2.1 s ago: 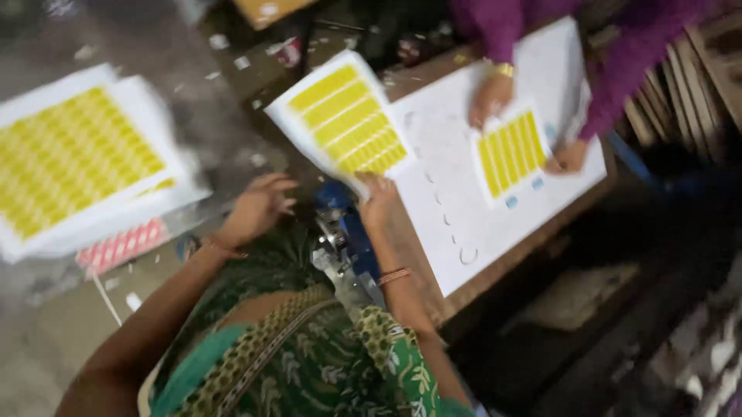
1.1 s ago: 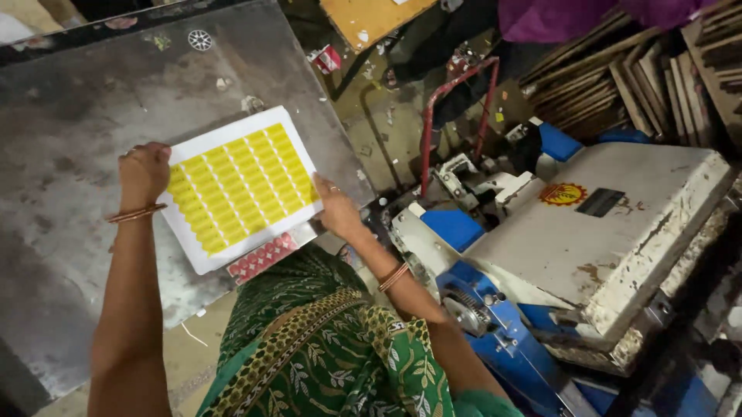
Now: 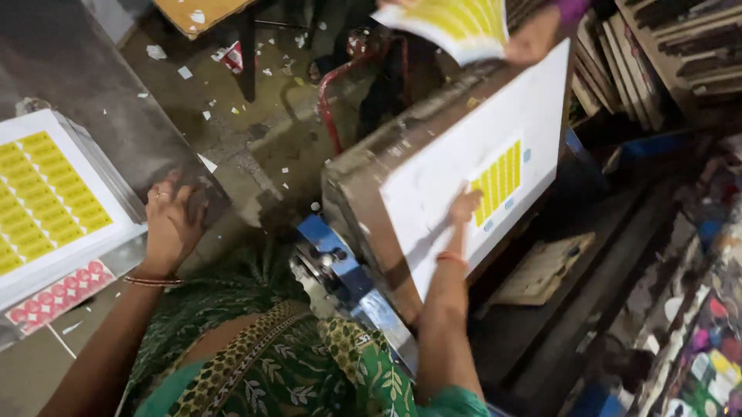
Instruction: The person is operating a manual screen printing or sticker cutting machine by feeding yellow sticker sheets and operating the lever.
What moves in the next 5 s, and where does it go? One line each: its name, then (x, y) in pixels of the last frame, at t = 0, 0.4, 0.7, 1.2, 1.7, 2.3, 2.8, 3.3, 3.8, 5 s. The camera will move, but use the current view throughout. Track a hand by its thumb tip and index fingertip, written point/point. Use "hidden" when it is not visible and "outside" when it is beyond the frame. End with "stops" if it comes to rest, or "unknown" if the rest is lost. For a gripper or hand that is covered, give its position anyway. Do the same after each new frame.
yellow sticker sheet: (496, 183) (290, 136) (153, 162) (11, 225) (33, 211) (33, 211) (33, 211) (33, 211) (33, 211) (24, 209)
left hand: (203, 207)/(194, 188) (219, 221)/(211, 198) (90, 198)/(97, 201) outside outside (218, 222)/(214, 195) (227, 227)/(224, 200) (84, 213)/(73, 196) (85, 220)/(67, 196) outside
right hand: (473, 183)/(488, 186) (299, 201)/(306, 174) (119, 241)/(100, 227) (117, 249)/(111, 193) (185, 248)/(186, 217) (567, 235)/(557, 229) (334, 206)/(356, 179) (358, 183)/(399, 163) (475, 219)/(497, 218) (137, 246)/(124, 191)

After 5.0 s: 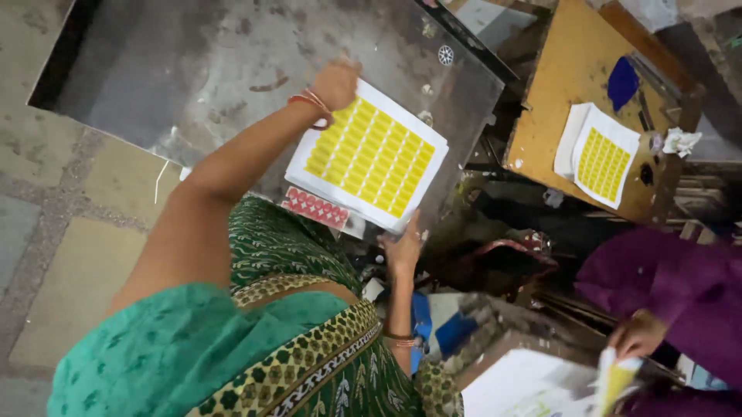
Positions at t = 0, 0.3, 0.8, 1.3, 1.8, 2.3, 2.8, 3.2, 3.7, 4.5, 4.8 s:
yellow sticker sheet: (614, 380) (614, 380) (614, 380) (614, 380) (614, 380) (614, 380) (549, 298) (474, 201) (379, 140) (332, 115) (332, 115)
left hand: (352, 87)/(356, 67) (367, 97)/(369, 90) (468, 275)/(471, 263) (408, 316)/(408, 312) (413, 389)/(416, 373) (462, 318)/(468, 315) (434, 290)/(441, 272) (393, 145)/(388, 149) (346, 59)/(351, 38) (418, 227)/(434, 215) (423, 262)/(442, 255)
right hand: (381, 236)/(421, 213) (390, 233)/(418, 220) (463, 272)/(469, 245) (416, 303)/(422, 302) (477, 399)/(455, 359) outside (449, 288)/(469, 278) (406, 223)/(422, 202) (389, 220)/(429, 201) outside outside

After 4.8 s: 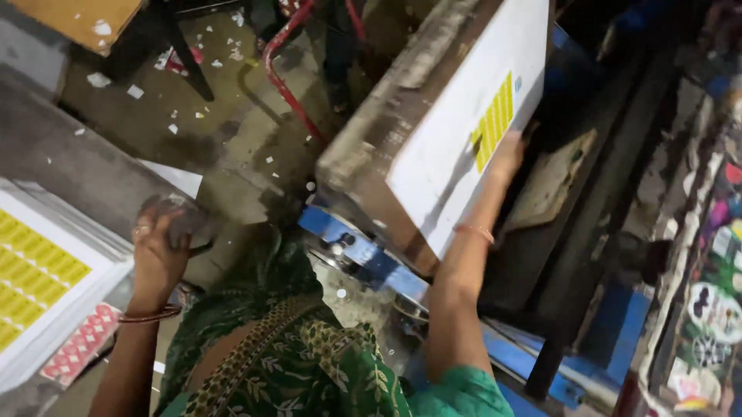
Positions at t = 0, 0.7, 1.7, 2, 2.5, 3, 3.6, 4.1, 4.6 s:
yellow sticker sheet: (493, 119) (126, 151) outside outside outside outside hidden hidden hidden
yellow sticker sheet: hidden (298, 143) (298, 143) (298, 143) (298, 143) (140, 118) outside outside outside
left hand: (185, 235)/(178, 210) (156, 230)/(145, 225) (18, 346)/(28, 337) outside (188, 221)/(177, 206) (205, 224)/(194, 208) outside outside (139, 239)/(133, 225)
right hand: (504, 140)/(503, 131) (145, 242)/(104, 227) (96, 233)/(115, 228) (215, 220)/(218, 204) (391, 128)/(406, 118) (271, 159)/(259, 141) (70, 298)/(38, 271) (133, 267)/(109, 232) (352, 190)/(332, 187)

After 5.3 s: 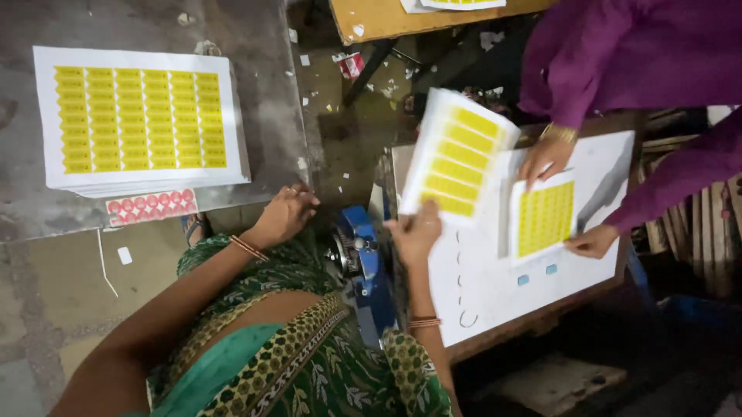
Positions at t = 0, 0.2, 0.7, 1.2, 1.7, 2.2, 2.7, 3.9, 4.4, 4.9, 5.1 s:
yellow sticker sheet: (461, 162) (390, 147) (133, 121) (171, 137) (151, 130) (136, 110) (136, 110) hidden hidden hidden hidden
yellow sticker sheet: (545, 218) (545, 218) hidden hidden hidden (553, 283) (421, 148) (190, 142) (142, 118) stops
yellow sticker sheet: hidden outside outside outside outside outside outside hidden hidden (510, 231) (428, 154)
left hand: (313, 214)/(316, 202) (325, 220)/(327, 197) (69, 78)/(72, 78) (88, 89)/(98, 94) (60, 89)/(37, 78) (288, 158)/(279, 134) (325, 195)/(326, 178) (111, 65)/(109, 69) (289, 187)/(289, 170) (314, 213)/(316, 200) (322, 211)/(324, 198)
right hand: (401, 221)/(441, 204) (376, 212)/(380, 188) (172, 151)/(173, 122) (248, 81)/(262, 95) (328, 150)/(333, 142) (520, 279)/(513, 266) (383, 194)/(395, 179) (231, 188)/(252, 160) (526, 315)/(511, 305) (458, 220)/(490, 223) (377, 213)/(402, 192)

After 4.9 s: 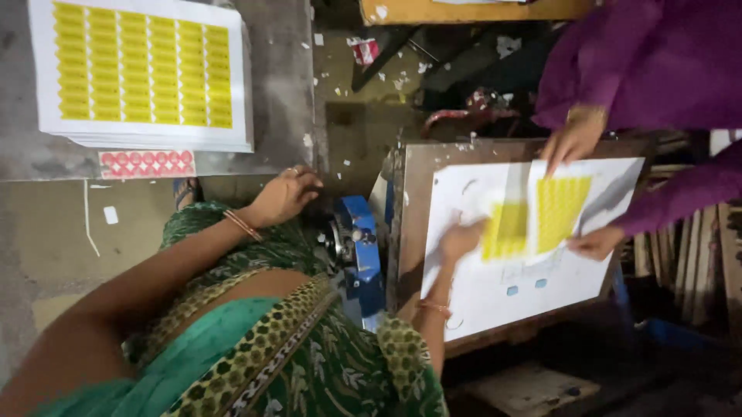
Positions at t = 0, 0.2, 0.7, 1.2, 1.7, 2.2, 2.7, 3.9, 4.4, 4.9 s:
yellow sticker sheet: (504, 229) (435, 143) (253, 89) (190, 96) (148, 79) (148, 79) (148, 79) hidden hidden hidden
yellow sticker sheet: (561, 212) (561, 212) (561, 212) (561, 212) (561, 212) (561, 212) (394, 133) (141, 78) (149, 79) (149, 79)
yellow sticker sheet: hidden hidden outside outside outside outside outside hidden hidden (493, 225)
left hand: (315, 191)/(319, 178) (324, 189)/(327, 176) (161, 35)/(160, 52) (98, 7)/outside (199, 68)/(198, 45) (297, 166)/(306, 145) (325, 186)/(331, 168) (105, 10)/(105, 9) (261, 138)/(268, 115) (284, 174)/(290, 150)
right hand: (455, 213)/(487, 219) (377, 197)/(405, 179) (221, 119)/(223, 94) (228, 150)/(261, 107) (319, 201)/(322, 194) (558, 316)/(553, 308) (380, 193)/(388, 174) (228, 155)/(247, 105) (466, 303)/(451, 305) (448, 224)/(477, 231)

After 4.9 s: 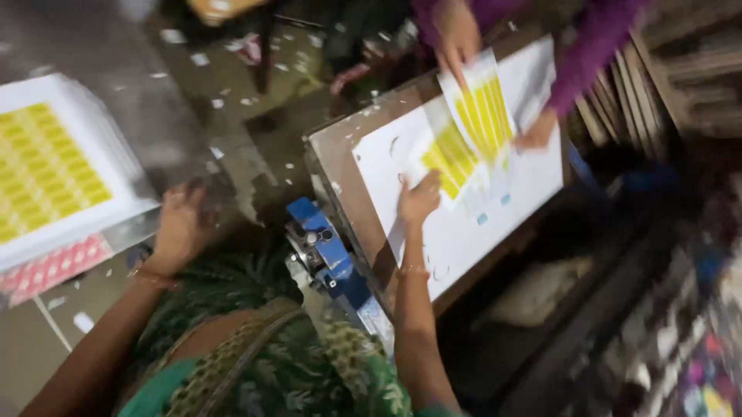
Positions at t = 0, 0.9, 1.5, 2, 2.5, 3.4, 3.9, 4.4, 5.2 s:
yellow sticker sheet: (450, 160) (11, 184) (49, 178) (16, 175) (16, 175) hidden hidden hidden hidden
yellow sticker sheet: (485, 114) hidden hidden hidden (423, 150) outside outside outside outside
yellow sticker sheet: hidden outside outside outside outside hidden hidden hidden (311, 115)
left hand: (214, 206)/(207, 181) outside outside (169, 183)/(163, 160) (203, 206)/(197, 181) outside outside (134, 170)/(124, 141) (195, 205)/(187, 176)
right hand: (406, 178)/(435, 172) (60, 221)/(46, 192) (130, 215)/(130, 168) (471, 260)/(453, 259) (378, 175)/(411, 165) (55, 226)/(39, 202) (113, 214)/(114, 166) (397, 244)/(392, 245) (298, 188)/(301, 172)

